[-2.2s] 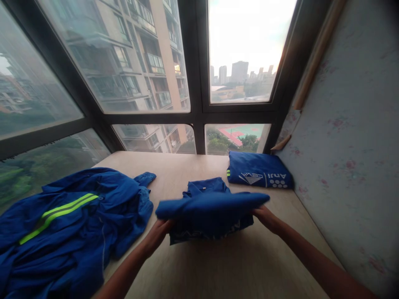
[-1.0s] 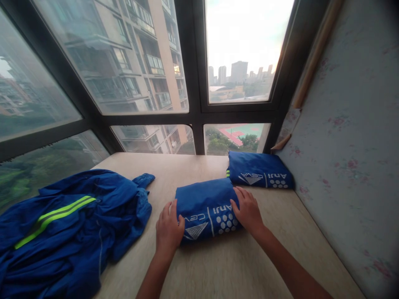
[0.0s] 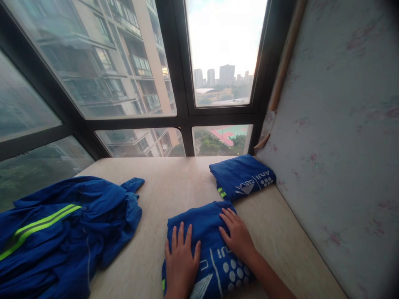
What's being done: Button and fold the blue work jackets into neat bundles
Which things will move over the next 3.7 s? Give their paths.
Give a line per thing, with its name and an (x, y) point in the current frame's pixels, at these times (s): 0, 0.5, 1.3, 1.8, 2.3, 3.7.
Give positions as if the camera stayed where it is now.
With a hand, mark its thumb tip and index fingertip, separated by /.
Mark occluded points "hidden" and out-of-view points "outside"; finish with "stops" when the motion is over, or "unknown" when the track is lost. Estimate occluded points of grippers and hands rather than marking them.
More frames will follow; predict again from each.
folded blue work jacket with white logo: (206, 251) (202, 251) (201, 250) (197, 257) (225, 237) (242, 163)
folded blue work jacket with white logo: (242, 177) (244, 176) (243, 168) (243, 168) (243, 168) hidden
left hand: (195, 242)/(191, 225) (186, 251)/(181, 233) (177, 255)/(172, 239) unknown
right hand: (221, 227)/(218, 215) (234, 197)/(229, 186) (225, 192)/(226, 187) (239, 261)/(238, 251) (267, 231)/(264, 222) (255, 201)/(256, 193)

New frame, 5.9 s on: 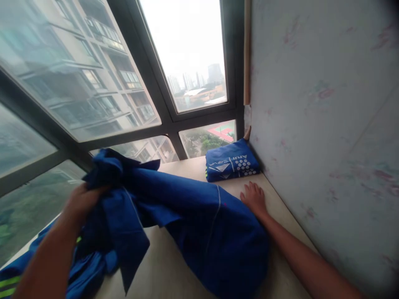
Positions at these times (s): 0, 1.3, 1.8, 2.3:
loose blue work jacket with neon stripes: hidden (207, 244) (206, 228) (208, 243)
right hand: (244, 193)/(246, 186) (230, 220)/(228, 207) (250, 192)/(238, 182) (253, 281)/(242, 266)

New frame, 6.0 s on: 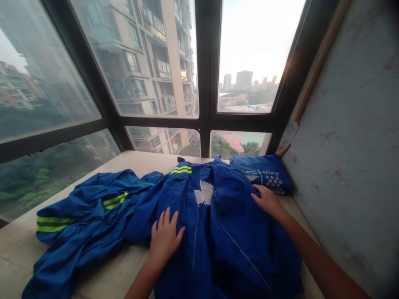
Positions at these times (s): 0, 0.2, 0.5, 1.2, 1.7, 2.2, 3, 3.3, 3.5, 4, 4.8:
loose blue work jacket with neon stripes: (215, 228) (213, 229) (212, 229) (201, 225) (203, 225) (209, 228) (209, 228) (211, 227) stops
left hand: (181, 226)/(178, 212) (176, 266)/(171, 245) (172, 238)/(174, 222) (171, 269)/(167, 260) (169, 245)/(161, 243) (216, 279)/(228, 276) (214, 292)/(217, 278) (219, 262)/(219, 267) (215, 262)/(213, 267) (212, 278)/(209, 273) (220, 271)/(216, 267)
right hand: (258, 200)/(258, 193) (280, 233)/(286, 225) (272, 234)/(268, 230) (248, 243)/(231, 219) (225, 267)/(224, 243) (244, 265)/(243, 247) (234, 258)/(243, 239) (239, 251)/(233, 247) (229, 264)/(223, 262) (226, 274)/(217, 270) (229, 268)/(223, 264)

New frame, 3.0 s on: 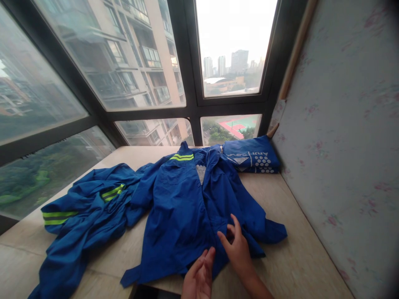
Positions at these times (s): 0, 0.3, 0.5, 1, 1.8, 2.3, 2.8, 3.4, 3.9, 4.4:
left hand: (205, 261)/(207, 249) (209, 237)/(208, 241) (205, 237)/(204, 241) (203, 250)/(200, 247) (209, 244)/(207, 241) (207, 243)/(203, 237) (206, 244)/(203, 240) (209, 244)/(206, 240) (205, 245)/(202, 243) (207, 245)/(202, 243)
right hand: (222, 232)/(231, 216) (225, 226)/(221, 223) (216, 237)/(211, 236) (214, 246)/(206, 243) (217, 241)/(212, 238) (215, 245)/(209, 239) (214, 247)/(207, 238) (213, 243)/(209, 243) (213, 243)/(209, 245) (211, 242)/(211, 246)

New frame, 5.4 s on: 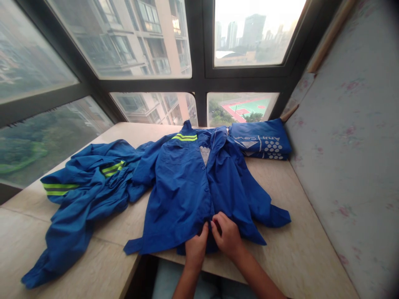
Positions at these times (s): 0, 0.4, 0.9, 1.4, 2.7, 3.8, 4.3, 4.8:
left hand: (207, 221)/(203, 218) (211, 225)/(208, 222) (214, 226)/(212, 222) (211, 224)/(209, 219) (210, 223)/(208, 218) (213, 262)/(215, 280) (202, 207)/(204, 204) (203, 205)/(204, 205)
right hand: (215, 222)/(213, 226) (217, 220)/(216, 226) (215, 218)/(217, 225) (217, 219)/(216, 224) (218, 223)/(212, 219) (214, 244)/(206, 240) (209, 208)/(207, 205) (215, 209)/(216, 200)

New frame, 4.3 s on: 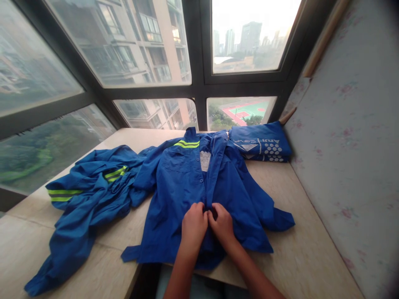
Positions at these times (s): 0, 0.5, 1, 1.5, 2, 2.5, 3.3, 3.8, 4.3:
right hand: (210, 211)/(208, 209) (217, 212)/(217, 204) (212, 209)/(212, 208) (209, 209)/(207, 203) (211, 212)/(204, 207) (210, 213)/(204, 207) (212, 211)/(207, 206) (217, 210)/(209, 210) (210, 210)/(207, 213)

